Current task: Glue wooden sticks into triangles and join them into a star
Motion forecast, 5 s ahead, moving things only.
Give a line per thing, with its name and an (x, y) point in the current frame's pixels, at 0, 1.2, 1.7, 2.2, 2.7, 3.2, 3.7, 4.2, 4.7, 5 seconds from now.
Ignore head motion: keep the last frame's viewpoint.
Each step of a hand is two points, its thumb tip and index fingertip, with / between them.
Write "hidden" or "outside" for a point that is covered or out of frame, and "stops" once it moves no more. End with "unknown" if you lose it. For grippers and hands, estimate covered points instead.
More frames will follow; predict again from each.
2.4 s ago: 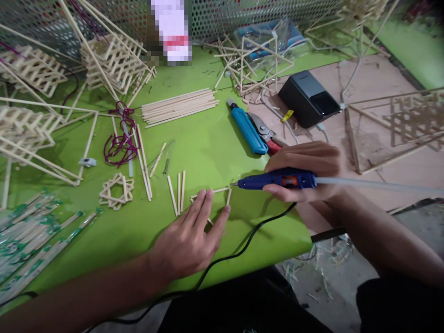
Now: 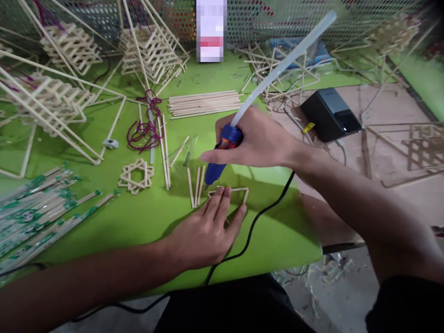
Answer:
blue hot glue gun: (223, 152) (222, 160) (222, 162) (221, 164) (223, 165) (223, 166) (221, 167) (222, 168) (222, 169) (221, 171)
right hand: (201, 158)/(232, 149) (204, 163)/(233, 153) (205, 169)/(228, 157) (204, 172)/(227, 159) (204, 174)/(230, 159) (204, 175)/(230, 159) (203, 177)/(228, 161) (205, 176)/(230, 162) (203, 177)/(230, 163) (203, 179)/(224, 167)

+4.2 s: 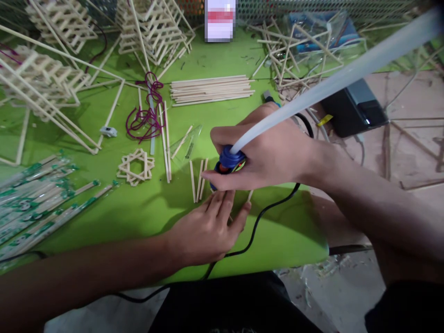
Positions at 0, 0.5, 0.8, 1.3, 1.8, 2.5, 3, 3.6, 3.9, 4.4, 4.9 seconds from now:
right hand: (209, 170)/(238, 156) (207, 172)/(238, 156) (207, 173)/(230, 161) (206, 175)/(231, 160) (208, 170)/(229, 159) (211, 168)/(240, 156) (210, 170)/(237, 157) (208, 172)/(228, 159) (204, 177)/(220, 158) (202, 179)/(224, 161) (209, 172)/(238, 157)

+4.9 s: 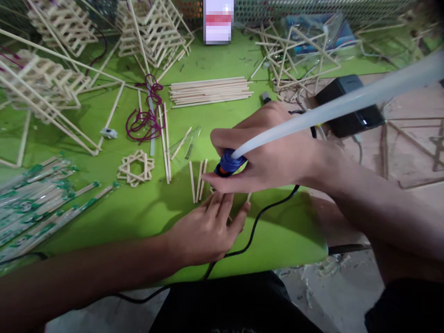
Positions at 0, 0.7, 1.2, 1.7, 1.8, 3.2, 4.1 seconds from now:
right hand: (209, 172)/(236, 158) (206, 174)/(221, 157) (206, 176)/(227, 159) (204, 176)/(218, 157) (202, 180)/(219, 162) (204, 182)/(228, 162) (206, 175)/(231, 158)

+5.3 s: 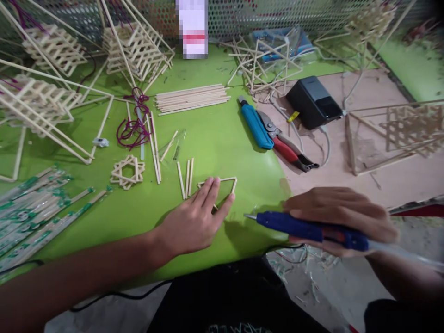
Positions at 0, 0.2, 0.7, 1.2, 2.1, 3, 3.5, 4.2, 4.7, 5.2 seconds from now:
blue hot glue gun: (311, 230) (290, 236) (280, 228) (278, 235) (273, 238) stops
right hand: (296, 228)/(292, 213) (283, 240)/(277, 222) (271, 238)/(270, 218) (274, 246)/(275, 227) (269, 251)/(268, 227) stops

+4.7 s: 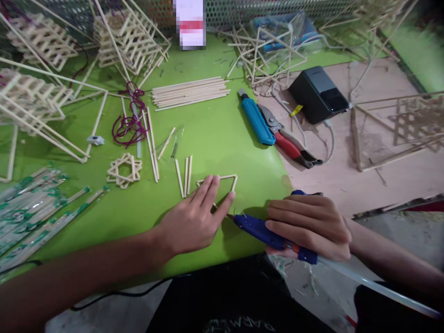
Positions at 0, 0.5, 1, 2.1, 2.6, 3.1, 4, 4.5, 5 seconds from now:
blue hot glue gun: (275, 235) (274, 238) (277, 236) (271, 236) (275, 238) (273, 234) (277, 240) (281, 244) (315, 209)
right hand: (269, 247)/(268, 224) (269, 250)/(268, 227) (272, 247)/(271, 225) (268, 247)/(266, 226) (269, 250)/(269, 226) (267, 244)/(267, 222) (271, 252)/(270, 229) (273, 255)/(274, 232) (305, 217)/(299, 191)

